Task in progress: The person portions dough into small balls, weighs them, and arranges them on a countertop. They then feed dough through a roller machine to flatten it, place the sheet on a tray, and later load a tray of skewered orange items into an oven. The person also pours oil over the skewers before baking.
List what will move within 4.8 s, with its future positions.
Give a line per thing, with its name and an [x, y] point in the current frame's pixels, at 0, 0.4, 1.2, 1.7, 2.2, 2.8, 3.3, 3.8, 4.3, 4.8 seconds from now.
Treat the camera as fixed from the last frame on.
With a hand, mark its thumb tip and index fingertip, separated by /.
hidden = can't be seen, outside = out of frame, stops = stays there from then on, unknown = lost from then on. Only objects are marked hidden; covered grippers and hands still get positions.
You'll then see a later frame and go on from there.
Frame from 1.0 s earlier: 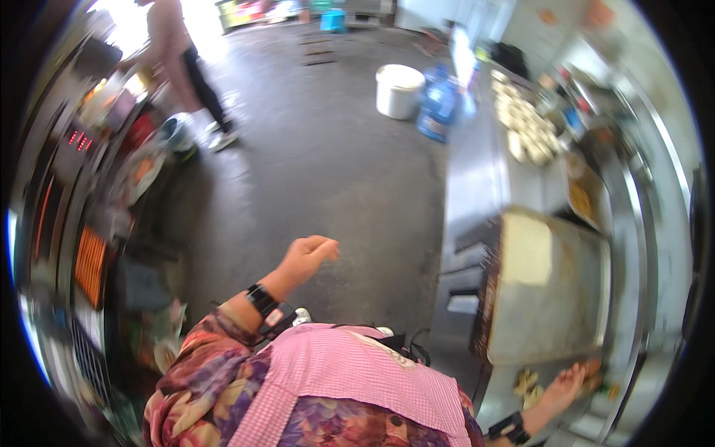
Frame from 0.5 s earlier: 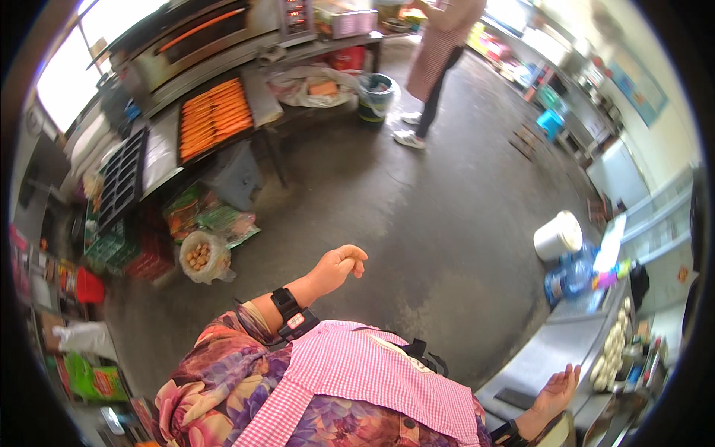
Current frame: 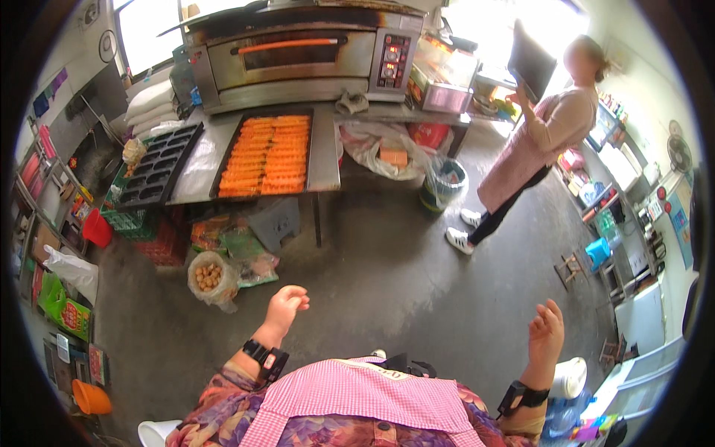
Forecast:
black baking tray of orange skewers: [267, 154] [267, 154] [267, 154] [267, 154] [272, 152] [269, 151] [267, 150] [268, 136] [273, 135] [271, 142]
steel oven door with orange handle: [288, 59] [288, 59] [288, 59] [287, 63] [294, 69] [276, 69] stops
left hand: [299, 298]/[304, 292] [274, 268]/[275, 263] [278, 220]/[276, 222] [271, 214]/[270, 223] [271, 211]/[269, 215] [278, 217]/[273, 218] [274, 212]/[270, 213] [264, 206]/[260, 205] [249, 209]/[247, 206] [245, 206]/[243, 203]
right hand: [551, 312]/[551, 302] [457, 135]/[451, 130] [335, 56]/[333, 57] [337, 42]/[333, 43] [336, 75]/[333, 77] [296, 105]/[294, 107] [272, 115]/[271, 119] [278, 112]/[277, 115] [287, 106]/[286, 106] [290, 102]/[291, 102]

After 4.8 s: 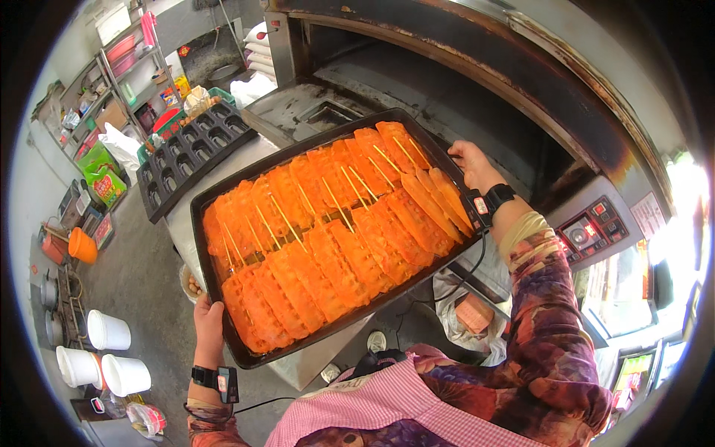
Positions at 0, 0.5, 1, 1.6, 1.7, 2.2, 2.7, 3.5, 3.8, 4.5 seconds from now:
black baking tray of orange skewers: [335, 229] [320, 241] [292, 262] [267, 352] [274, 345] [297, 239] [273, 228] outside outside hidden
steel oven door with orange handle: [341, 114] [341, 114] [341, 114] [341, 114] [341, 114] [341, 114] [341, 114] [307, 305] [300, 318] [274, 395]
left hand: [220, 303]/[222, 295] [225, 292]/[226, 291] [254, 307]/[256, 303] [260, 318]/[273, 317] [257, 303]/[269, 306] [273, 206]/[283, 213] [264, 176]/[277, 159] [339, 365]/[345, 371] [339, 366]/[347, 364] [382, 383]/[399, 378]
right hand: [451, 147]/[453, 149] [446, 191]/[439, 184] [406, 276]/[403, 252] outside outside outside outside unknown

